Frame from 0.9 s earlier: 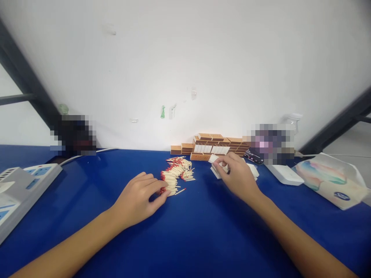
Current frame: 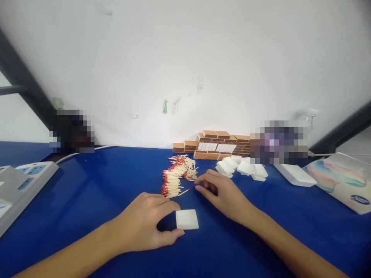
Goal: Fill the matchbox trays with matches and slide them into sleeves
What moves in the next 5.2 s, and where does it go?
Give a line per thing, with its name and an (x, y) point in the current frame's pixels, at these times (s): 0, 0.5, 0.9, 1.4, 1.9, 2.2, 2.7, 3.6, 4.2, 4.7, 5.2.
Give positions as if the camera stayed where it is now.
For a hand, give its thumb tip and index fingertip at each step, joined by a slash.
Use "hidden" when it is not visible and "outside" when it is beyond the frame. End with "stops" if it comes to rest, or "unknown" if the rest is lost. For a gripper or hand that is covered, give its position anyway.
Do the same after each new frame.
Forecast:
white matchbox tray: (187, 219) (186, 219) (187, 217) (186, 209) (185, 204) (183, 200) (186, 213) stops
single red-tipped match: (184, 192) (184, 195) (187, 194) (189, 195) (192, 195) (187, 194) (184, 214) hidden hidden hidden hidden
small bunch of red-tipped matches: hidden hidden hidden hidden hidden (192, 178) (192, 178) (193, 185) (196, 192) (194, 191) (194, 193)
left hand: (178, 230)/(181, 214) (179, 230)/(178, 215) (179, 227)/(178, 211) (180, 219)/(177, 206) (178, 212)/(179, 197) (177, 209)/(178, 194) (181, 221)/(179, 207) (180, 222)/(179, 207) (180, 222)/(178, 209) (180, 221)/(178, 208) (180, 219)/(178, 206)
right hand: (198, 187)/(196, 187) (189, 192)/(190, 195) (192, 191)/(193, 195) (196, 189)/(191, 191) (195, 186)/(193, 187) (193, 188)/(191, 190) (196, 183)/(193, 180) (197, 187)/(201, 190) (199, 182)/(199, 186) (194, 192)/(197, 192) (194, 191)/(198, 196)

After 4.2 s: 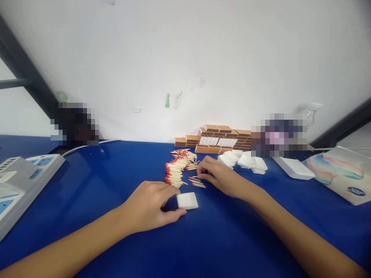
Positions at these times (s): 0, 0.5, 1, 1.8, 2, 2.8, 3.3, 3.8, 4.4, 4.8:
small bunch of red-tipped matches: (197, 182) (195, 181) (195, 184) (189, 191) (186, 197) (186, 200) (186, 200) (186, 202) stops
right hand: (200, 173)/(200, 178) (196, 183)/(198, 183) (196, 182)/(199, 186) (192, 190)/(194, 195) (191, 194)/(192, 197) (195, 197)/(194, 195) (195, 198)/(193, 200) (191, 199)/(189, 202) (190, 199)/(190, 202) (192, 197)/(194, 201)

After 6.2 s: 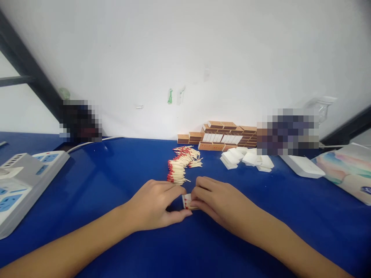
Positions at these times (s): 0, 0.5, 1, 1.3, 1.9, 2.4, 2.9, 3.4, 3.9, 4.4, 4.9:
small bunch of red-tipped matches: hidden (195, 164) (195, 164) (196, 166) (194, 171) (196, 176) (198, 178) (197, 178) (197, 182) stops
left hand: (189, 211)/(182, 201) (187, 208)/(182, 198) (186, 208)/(184, 194) (186, 208)/(183, 194) (187, 208)/(183, 194) (186, 206)/(182, 193) stops
right hand: (193, 202)/(197, 204) (193, 202)/(196, 207) (204, 167)/(201, 163) (197, 166)/(197, 165) (198, 171)/(200, 173) (198, 175)/(203, 179) (206, 180)/(210, 180) (206, 180)/(209, 186) (197, 180)/(202, 183) stops

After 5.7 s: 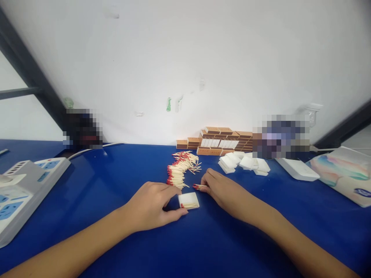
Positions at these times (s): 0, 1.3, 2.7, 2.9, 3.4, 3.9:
small bunch of red-tipped matches: (199, 187) (190, 199) (188, 202) stops
single red-tipped match: hidden hidden hidden (203, 189) (202, 191) (189, 201)
right hand: (201, 186)/(205, 190) (191, 200)/(192, 199) (193, 197)/(193, 201) (203, 182)/(201, 185) (205, 188)/(207, 193) (193, 201)/(193, 203)

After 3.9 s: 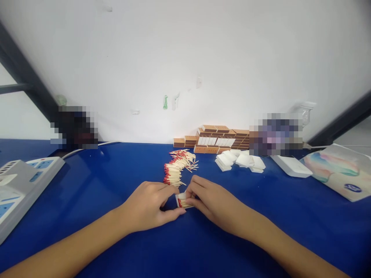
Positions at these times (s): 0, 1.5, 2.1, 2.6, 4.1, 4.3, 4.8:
white matchbox tray: (185, 201) (186, 199) (184, 193) (185, 198) stops
single red-tipped match: hidden (195, 180) (182, 187) (183, 194) hidden hidden hidden
pinch of red-tipped matches: hidden hidden hidden (193, 168) (194, 174) (195, 177) (197, 177)
left hand: (183, 209)/(180, 196) (182, 208)/(179, 194) (181, 201)/(179, 190) (181, 207)/(178, 194) stops
right hand: (190, 199)/(190, 201) (198, 182)/(188, 180) (187, 188)/(185, 189) (190, 191)/(189, 195) (197, 174)/(200, 177) (197, 175)/(201, 178) (199, 175)/(202, 179)

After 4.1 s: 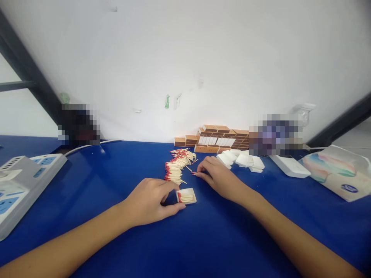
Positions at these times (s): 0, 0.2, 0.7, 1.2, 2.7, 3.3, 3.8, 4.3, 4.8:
pinch of red-tipped matches: (195, 173) (196, 175) (197, 175) (185, 192) (184, 193) hidden hidden hidden hidden
single red-tipped match: hidden hidden hidden hidden hidden (189, 178) (185, 185) (183, 188) hidden
right hand: (198, 173)/(200, 175) (198, 173)/(201, 176) (199, 174)/(202, 178) (191, 190)/(194, 194) (191, 188)/(193, 192) (197, 177)/(198, 181) (195, 180)/(195, 184) (194, 178)/(195, 182) (201, 167)/(202, 171)

